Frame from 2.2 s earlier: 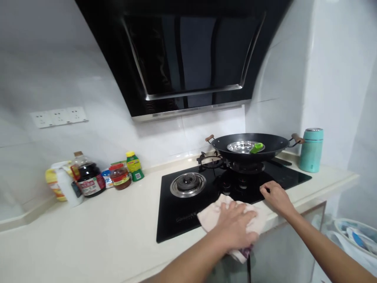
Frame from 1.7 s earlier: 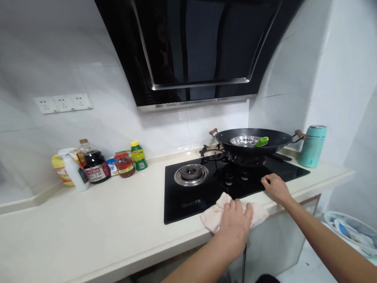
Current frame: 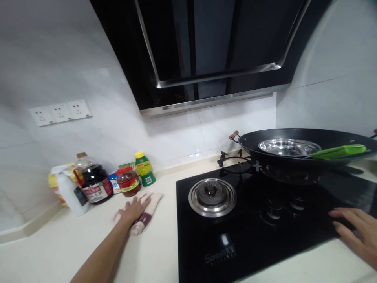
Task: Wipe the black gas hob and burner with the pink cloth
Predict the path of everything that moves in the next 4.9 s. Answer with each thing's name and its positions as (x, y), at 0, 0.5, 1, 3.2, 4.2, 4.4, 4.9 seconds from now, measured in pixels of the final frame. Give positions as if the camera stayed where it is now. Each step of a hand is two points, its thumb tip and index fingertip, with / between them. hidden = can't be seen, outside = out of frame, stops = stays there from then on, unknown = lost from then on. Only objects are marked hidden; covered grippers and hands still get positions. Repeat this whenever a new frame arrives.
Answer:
pink cloth: (143, 212) (171, 193) (179, 267) (225, 174) (252, 193) (246, 205) (254, 233)
left hand: (148, 199)/(145, 195) (176, 191)/(171, 184) (193, 250)/(185, 226) (236, 176)/(232, 171) (262, 195)/(262, 192) (262, 206)/(254, 195) (287, 246)/(259, 218)

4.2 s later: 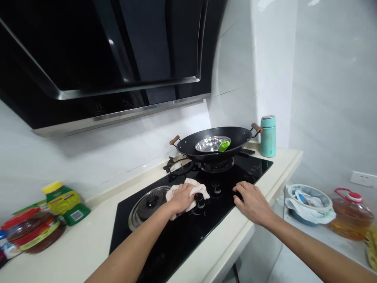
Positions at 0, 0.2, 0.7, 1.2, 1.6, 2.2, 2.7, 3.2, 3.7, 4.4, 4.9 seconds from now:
pink cloth: (188, 195) (182, 209) (182, 236) (235, 261) outside outside outside outside outside outside outside
left hand: (195, 194)/(197, 191) (192, 206)/(190, 196) (202, 236)/(189, 218) outside/(257, 250) outside/(216, 261) unknown

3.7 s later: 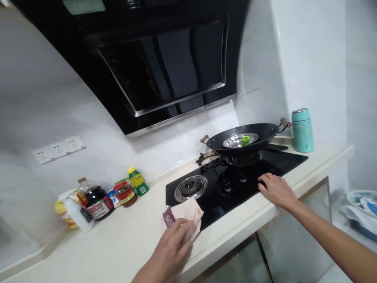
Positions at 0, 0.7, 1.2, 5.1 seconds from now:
pink cloth: (184, 219) (195, 234) (202, 240) outside
left hand: (186, 237)/(195, 224) (204, 250)/(196, 211) (218, 240)/(207, 210) outside

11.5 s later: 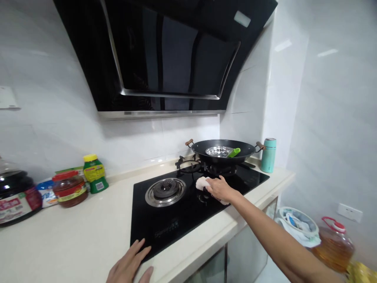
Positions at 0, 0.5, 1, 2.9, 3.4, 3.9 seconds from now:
pink cloth: (209, 188) (224, 195) (240, 183) (175, 179) (140, 188) (155, 216)
right hand: (208, 187)/(206, 183) (233, 201)/(221, 189) (241, 187)/(236, 179) (168, 181)/(169, 177) (141, 193)/(137, 190) (160, 226)/(145, 220)

